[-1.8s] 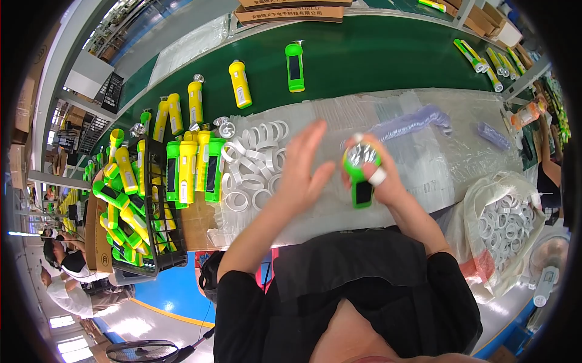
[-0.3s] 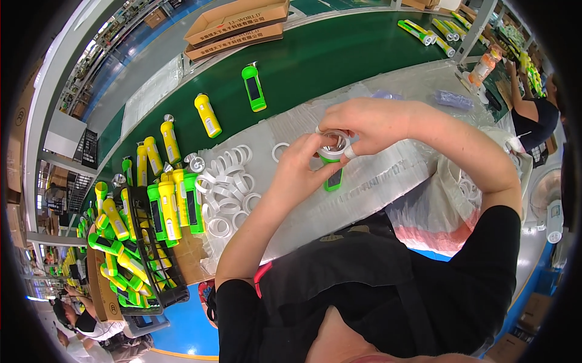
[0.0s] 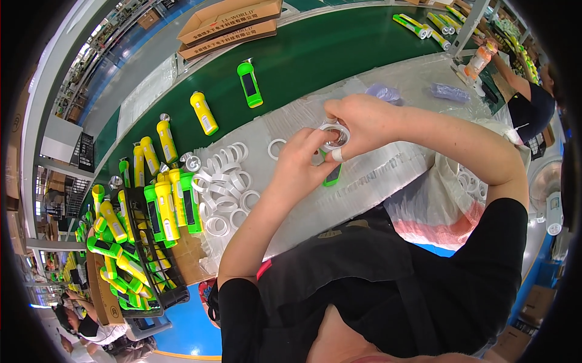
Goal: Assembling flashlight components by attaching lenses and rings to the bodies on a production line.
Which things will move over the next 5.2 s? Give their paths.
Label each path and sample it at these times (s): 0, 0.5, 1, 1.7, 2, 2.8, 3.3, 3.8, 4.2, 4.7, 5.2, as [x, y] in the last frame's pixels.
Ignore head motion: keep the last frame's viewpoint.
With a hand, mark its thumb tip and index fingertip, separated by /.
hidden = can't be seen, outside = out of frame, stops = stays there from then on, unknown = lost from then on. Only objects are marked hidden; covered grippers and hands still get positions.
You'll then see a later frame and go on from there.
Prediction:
green and yellow flashlight: [331, 164] [334, 167] [331, 165] [333, 164] [331, 164] [334, 166] [334, 155] [307, 80] [355, 31] [386, 25] [386, 25]
green and yellow flashlight: [249, 84] [249, 84] [249, 84] [249, 84] [249, 84] [249, 84] [249, 84] [249, 84] [270, 67] [301, 152] [303, 205]
white plastic ring: [334, 136] [335, 136] [337, 131] [334, 132] [333, 132] [340, 135] [344, 135] [319, 63] [355, 48] [400, 32] [400, 32]
left hand: [338, 156]/[335, 136] [342, 153]/[337, 134] [342, 153]/[338, 133] [344, 151]/[338, 130] [342, 150]/[335, 129] [348, 154]/[343, 135] [344, 163]/[328, 117] [311, 94]/[298, 72] [290, 90]/[283, 76] [274, 122]/[261, 102] [294, 193]/[310, 172]
right hand: [336, 154]/[340, 123] [336, 160]/[339, 123] [342, 156]/[349, 121] [333, 144]/[350, 114] [330, 138]/[354, 113] [351, 145]/[351, 125] [349, 153]/[348, 120] [313, 63]/[318, 58] [360, 40]/[366, 28] [299, 142]/[287, 133] [292, 190]/[283, 179]

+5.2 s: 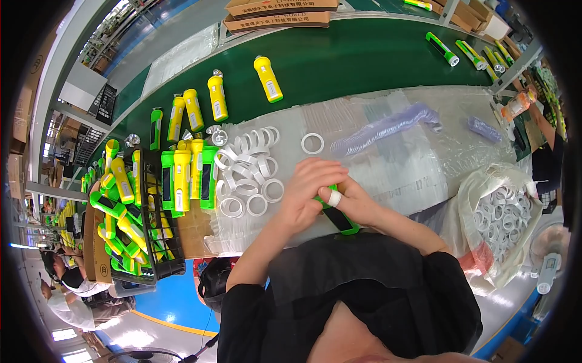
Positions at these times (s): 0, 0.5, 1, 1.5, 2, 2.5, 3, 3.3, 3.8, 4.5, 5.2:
green and yellow flashlight: [336, 211] [374, 190] [355, 202] [358, 172] [354, 162] [354, 165] [355, 169] [361, 169] [364, 173] [364, 174] [358, 173]
white plastic ring: [312, 143] [312, 143] [312, 143] [312, 143] [327, 129] [334, 132] [345, 141] [351, 142] [370, 145] [371, 137] [389, 147]
left hand: [325, 195]/[344, 176] [336, 158]/[331, 132] [334, 185]/[345, 163] [323, 148]/[317, 121] [328, 147]/[319, 132] [339, 148]/[331, 104] [348, 164]/[345, 146] [352, 167]/[351, 145] [375, 168]/[366, 148] [376, 160]/[368, 142] [354, 198]/[359, 129]
right hand: [320, 189]/[311, 175] [376, 158]/[362, 150] [343, 183]/[332, 167] [359, 152]/[344, 136] [347, 150]/[340, 132] [345, 150]/[340, 132] [347, 151]/[339, 128] [357, 155]/[353, 121] [387, 158]/[377, 142] [364, 148]/[388, 129] [388, 160]/[381, 129]

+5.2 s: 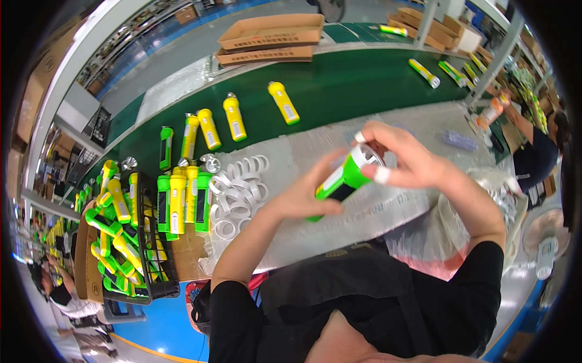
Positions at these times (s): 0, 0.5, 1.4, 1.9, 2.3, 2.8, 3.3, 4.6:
green and yellow flashlight: [342, 182] [331, 112] [324, 152] [309, 189] [308, 197] [306, 192] [302, 186] [323, 203]
white plastic ring: [367, 160] [347, 104] [336, 131] [309, 172] [309, 175] [307, 168] [294, 167] [311, 180]
left hand: [341, 211]/[341, 149] [329, 127]/[325, 104] [337, 171]/[317, 140] [313, 196]/[307, 169] [312, 198]/[310, 175] [309, 190]/[307, 170] [300, 188]/[291, 166] [329, 183]/[329, 171]
right hand: [367, 171]/[359, 145] [344, 92]/[340, 92] [337, 143]/[317, 113] [311, 189]/[292, 154] [315, 187]/[319, 164] [312, 186]/[312, 157] [290, 208]/[296, 178] [322, 225]/[317, 228]

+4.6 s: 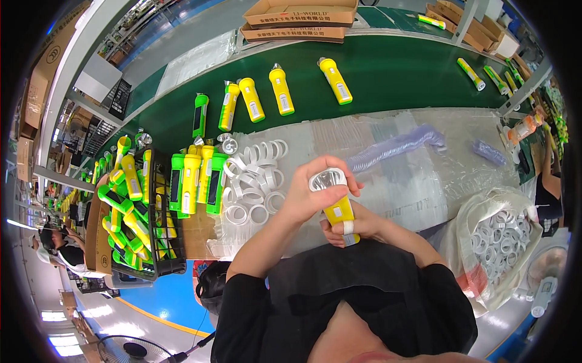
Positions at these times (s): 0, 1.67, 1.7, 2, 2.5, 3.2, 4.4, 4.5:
green and yellow flashlight: [337, 207] [317, 73] [319, 73] [321, 76] [334, 87] stops
green and yellow flashlight: [336, 81] [347, 81] [349, 81] [373, 85] [343, 171] [373, 214] [317, 189] [315, 190]
white plastic ring: [327, 181] [318, 75] [319, 74] [331, 96] [343, 101] stops
left hand: [346, 188]/[348, 174] [337, 92]/[324, 70] [337, 91]/[326, 69] [333, 105]/[332, 88] [320, 143]/[321, 136] [351, 173]/[342, 148] [285, 217]/[295, 190] [275, 217]/[293, 197]
right hand: [333, 228]/[328, 228] [335, 83]/[349, 63] [337, 82]/[350, 63] [349, 72]/[363, 67] [330, 184]/[339, 152] [374, 185]/[360, 175] [321, 170]/[315, 154] [318, 171]/[310, 155]

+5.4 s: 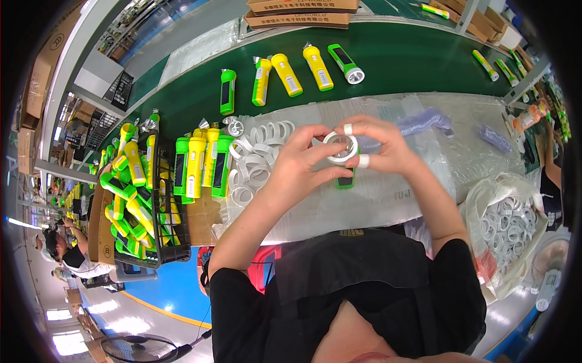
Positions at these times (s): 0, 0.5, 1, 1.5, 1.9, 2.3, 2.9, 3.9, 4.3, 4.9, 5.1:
green and yellow flashlight: [344, 167] [349, 168] [347, 170] [363, 162] [370, 65] [398, 40] [408, 49] stops
green and yellow flashlight: [317, 68] [317, 68] [317, 68] [317, 68] [317, 68] [337, 64] [348, 189] [383, 186] [361, 198] [337, 171] [333, 168]
white plastic ring: [340, 146] [358, 143] [353, 138] [389, 142] [396, 61] [402, 61] [418, 61] stops
left hand: [342, 174]/[343, 145] [363, 163]/[356, 141] [363, 157]/[357, 135] [356, 202]/[357, 127] [362, 89]/[348, 57] [355, 91]/[348, 76] [342, 153]/[346, 137] [356, 155]/[353, 131] [344, 181]/[358, 158] [308, 182]/[314, 147] [285, 189]/[307, 176]
right hand: [352, 158]/[345, 125] [362, 159]/[369, 132] [359, 142]/[366, 119] [387, 152]/[370, 117] [393, 55]/[394, 53] [392, 56]/[400, 50] [334, 198]/[327, 171] [387, 156]/[373, 147] [352, 178]/[342, 167] [331, 166]/[323, 144] [324, 166]/[319, 145]

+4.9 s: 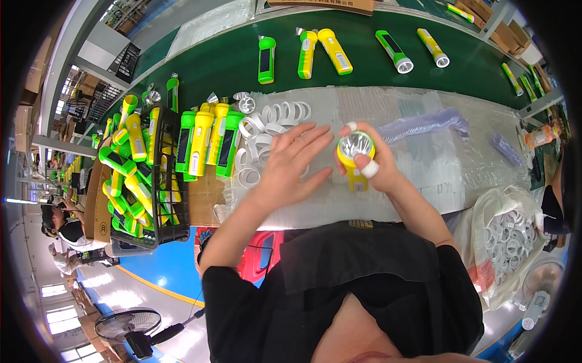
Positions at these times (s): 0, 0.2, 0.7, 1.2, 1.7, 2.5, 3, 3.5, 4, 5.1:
green and yellow flashlight: [356, 163] [352, 158] [356, 159] [360, 166] [369, 166] [371, 163] [385, 165] [386, 29] [391, 34] [391, 34]
green and yellow flashlight: [335, 51] [335, 51] [335, 51] [335, 51] [335, 51] [335, 51] [335, 51] [357, 47] [393, 90] [406, 184]
white plastic ring: hidden hidden [340, 134] [350, 142] [378, 147] [382, 135] [411, 158] [402, 43] [404, 47] [404, 47]
left hand: [321, 169]/[333, 134] [295, 174]/[318, 162] [340, 158]/[345, 133] [344, 167]/[357, 138] [374, 165]/[379, 140] [376, 152]/[380, 130] [372, 206]/[385, 137] [378, 64]/[365, 42] [388, 117]/[386, 97] [376, 144]/[371, 119]
right hand: [349, 157]/[342, 132] [341, 155]/[337, 132] [343, 153]/[339, 130] [352, 158]/[350, 118] [392, 159]/[383, 139] [375, 162]/[388, 126] [398, 181]/[406, 133] [394, 40]/[405, 34] [385, 61]/[373, 66] [409, 148]/[391, 140]

